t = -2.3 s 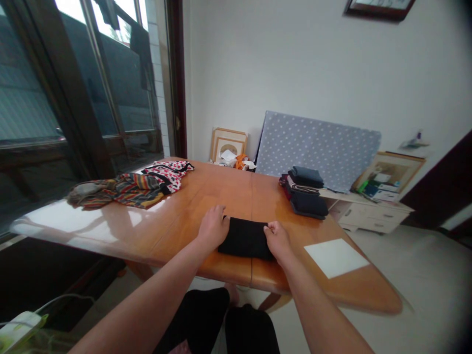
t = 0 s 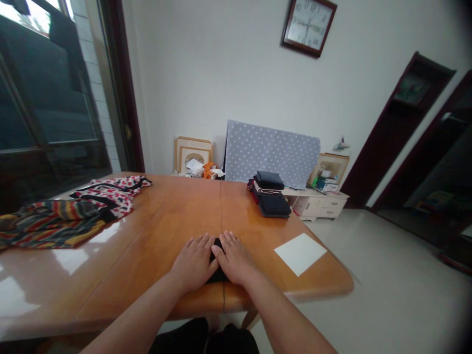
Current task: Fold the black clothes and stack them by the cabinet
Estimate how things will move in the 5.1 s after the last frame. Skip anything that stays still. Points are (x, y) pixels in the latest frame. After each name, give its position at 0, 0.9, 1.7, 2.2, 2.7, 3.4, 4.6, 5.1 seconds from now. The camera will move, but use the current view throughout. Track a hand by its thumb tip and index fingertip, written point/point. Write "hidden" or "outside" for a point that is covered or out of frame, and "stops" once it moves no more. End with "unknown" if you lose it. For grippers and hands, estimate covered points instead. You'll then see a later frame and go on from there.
left hand: (220, 259)/(216, 240) (166, 238)/(173, 231) (167, 240)/(174, 235) (171, 245)/(176, 239) (176, 269)/(179, 257) (181, 265)/(181, 255) (184, 237)/(186, 238) (209, 248)/(208, 235)
right hand: (215, 248)/(221, 236) (208, 253)/(216, 236) (192, 242)/(202, 246) (194, 238)/(203, 247) (204, 231)/(207, 241) (202, 232)/(205, 241) (198, 253)/(210, 235) (237, 227)/(235, 223)

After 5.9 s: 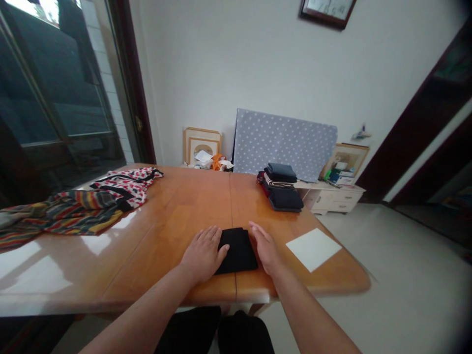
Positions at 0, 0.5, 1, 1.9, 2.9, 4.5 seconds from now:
right hand: (254, 228)/(247, 222) (240, 230)/(240, 223) (241, 226)/(242, 231) (230, 239)/(229, 228) (230, 240)/(229, 228) (246, 249)/(248, 248)

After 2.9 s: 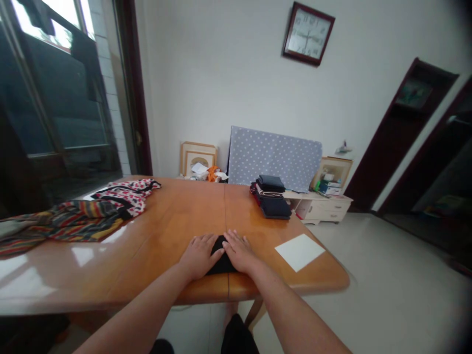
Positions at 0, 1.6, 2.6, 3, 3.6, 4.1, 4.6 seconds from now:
black garment: (222, 257) (222, 252) (219, 254) (218, 259) (247, 239) (278, 202) (282, 196)
right hand: (224, 243)/(224, 233) (238, 250)/(240, 249) (244, 248)/(238, 251) (236, 248)/(234, 246) (263, 233)/(263, 231) (290, 203)/(287, 200) (292, 197)/(292, 194)

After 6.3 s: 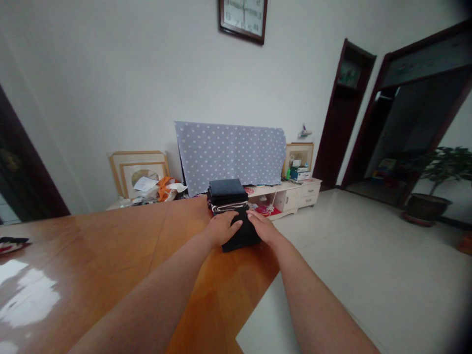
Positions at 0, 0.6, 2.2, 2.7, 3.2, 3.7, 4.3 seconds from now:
black garment: (243, 225) (244, 222) (239, 223) (231, 226) outside outside hidden
left hand: (241, 222)/(239, 214) (241, 221)/(239, 214) (226, 223)/(224, 221) (215, 221)/(216, 221) outside outside outside
right hand: (249, 215)/(245, 211) (263, 208)/(252, 210) (255, 216)/(256, 218) (245, 212)/(245, 213) (210, 229)/(215, 234) outside outside

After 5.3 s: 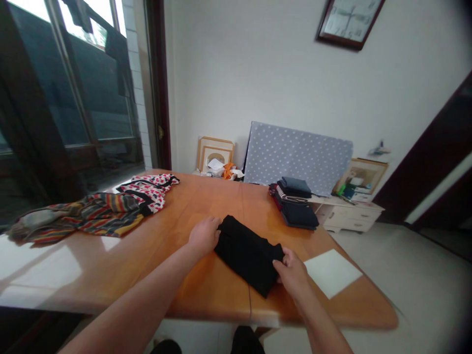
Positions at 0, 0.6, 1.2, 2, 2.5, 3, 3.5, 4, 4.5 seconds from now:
black garment: (249, 254) (250, 251) (243, 253) (225, 262) (233, 267) (234, 265) (235, 251) stops
left hand: (218, 233)/(221, 229) (250, 241)/(247, 248) (227, 239)/(226, 234) (189, 253)/(187, 238) (197, 235)/(201, 221) (204, 237)/(208, 233) (213, 217)/(213, 210) (221, 233)/(216, 221) (221, 247)/(218, 231)

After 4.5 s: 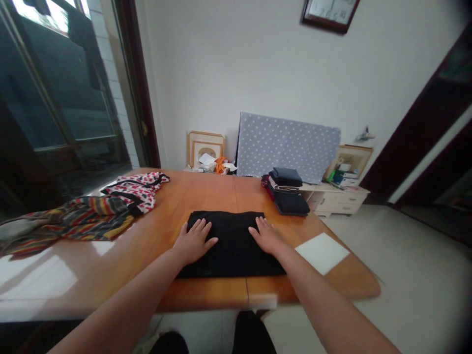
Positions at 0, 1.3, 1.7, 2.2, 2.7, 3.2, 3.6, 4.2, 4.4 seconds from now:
left hand: (215, 241)/(211, 226) (186, 276)/(188, 262) (185, 279)/(188, 260) (185, 277)/(188, 267) (185, 276)/(187, 267) (185, 276)/(186, 270) (193, 284)/(192, 268) (184, 275)/(189, 265) (181, 273)/(187, 263)
right hand: (251, 230)/(257, 219) (282, 283)/(275, 273) (284, 284)/(276, 272) (283, 286)/(275, 271) (283, 287)/(276, 271) (247, 284)/(248, 261) (241, 273)/(237, 265) (280, 275)/(271, 265) (283, 272)/(274, 263)

